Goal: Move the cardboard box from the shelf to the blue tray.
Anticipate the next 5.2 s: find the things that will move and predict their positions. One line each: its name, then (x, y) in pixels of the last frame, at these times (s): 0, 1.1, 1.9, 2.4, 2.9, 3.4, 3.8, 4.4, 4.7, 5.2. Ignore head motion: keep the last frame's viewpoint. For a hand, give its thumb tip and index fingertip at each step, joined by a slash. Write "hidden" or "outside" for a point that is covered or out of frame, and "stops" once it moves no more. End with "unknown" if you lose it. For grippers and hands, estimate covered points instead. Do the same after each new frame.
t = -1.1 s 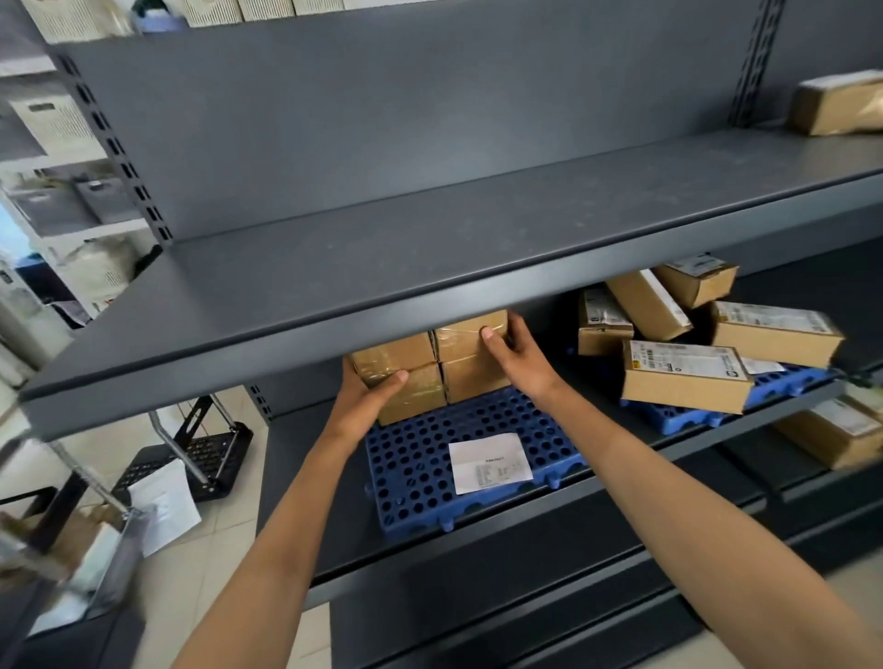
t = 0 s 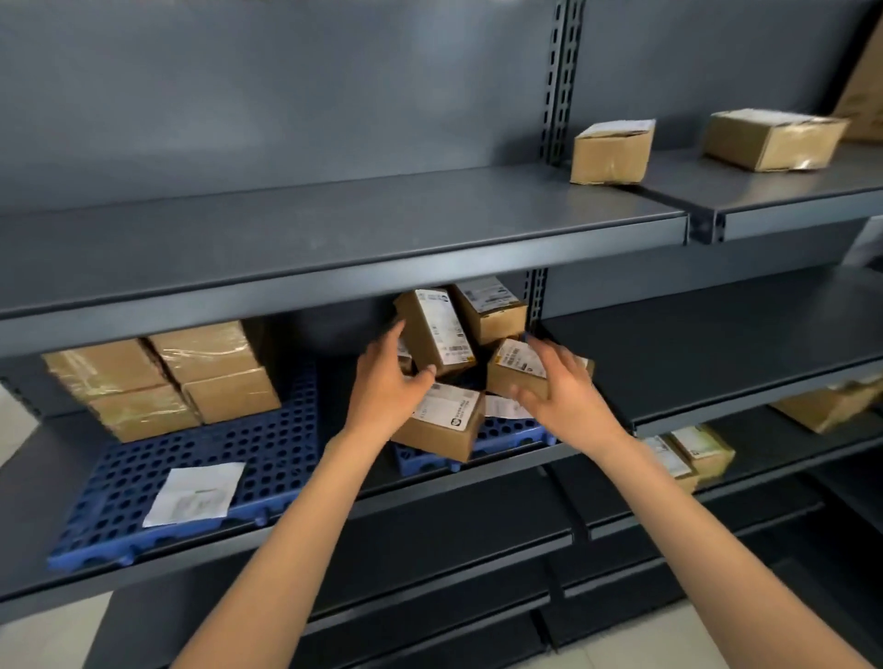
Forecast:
small cardboard box with white label: (441, 419) (441, 419) (441, 419) (441, 419) (441, 419) (441, 419) (436, 411) (547, 301) (515, 310) (509, 319)
small cardboard box with white label: (531, 371) (497, 319) (521, 292) (496, 299) (478, 305) (521, 317) (538, 316) (538, 316) (538, 316) (521, 328)
small cardboard box with white label: (436, 330) (389, 335) (419, 328) (420, 328) (406, 333) (398, 330) (398, 330) (398, 330) (398, 330) (413, 330)
small cardboard box with white label: (488, 309) (488, 309) (488, 309) (474, 329) (457, 336) (460, 322) stops
small cardboard box with white label: hidden hidden (503, 340) (498, 348) (465, 359) stops
left hand: (434, 366)/(399, 315) (382, 325)/(374, 314) (419, 316)/(402, 314) (419, 314)/(407, 317) (400, 309)/(390, 309) (382, 335)/(352, 326) (402, 384)/(376, 385) (377, 319)/(376, 311) (351, 311)/(350, 320) (392, 300)/(405, 312)
right hand: (515, 385)/(530, 336) (461, 277)/(482, 259) (534, 262)/(515, 280) (500, 274)/(486, 296) (481, 283)/(475, 300) (527, 303)/(524, 308) (485, 356)/(488, 331) (539, 314)/(556, 273) (533, 278)/(541, 274) (508, 286)/(498, 297)

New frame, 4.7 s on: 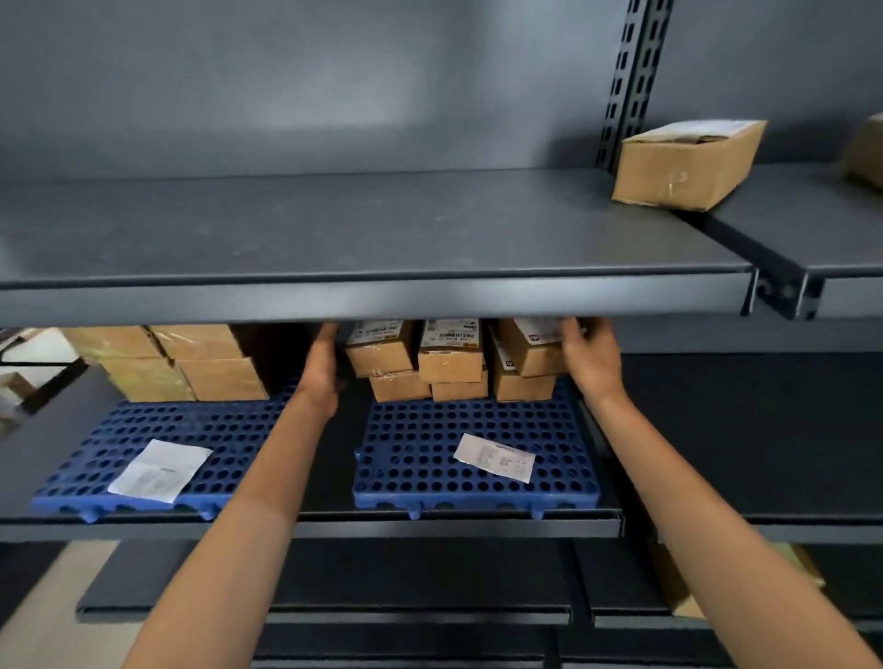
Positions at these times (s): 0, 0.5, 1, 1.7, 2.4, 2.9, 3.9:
small cardboard box with white label: (533, 345) (524, 354) (516, 351) (502, 350) (526, 357) (532, 359) (526, 345)
small cardboard box with white label: (521, 379) (501, 379) (470, 380) (487, 379) (500, 378) (514, 383) (524, 386)
small cardboard box with white label: (379, 348) (398, 350) (385, 345) (399, 347) (386, 353) (396, 355) (404, 346)
left hand: (339, 317)/(349, 323) (387, 311)/(406, 324) (411, 344)/(405, 313) (437, 362)/(422, 313) (350, 315)/(369, 312) (377, 319)/(403, 329) (407, 323)/(408, 329)
right hand: (559, 311)/(577, 305) (525, 315)/(519, 324) (494, 347)/(523, 315) (470, 368)/(488, 318) (552, 317)/(526, 315) (549, 325)/(522, 331) (527, 316)/(520, 320)

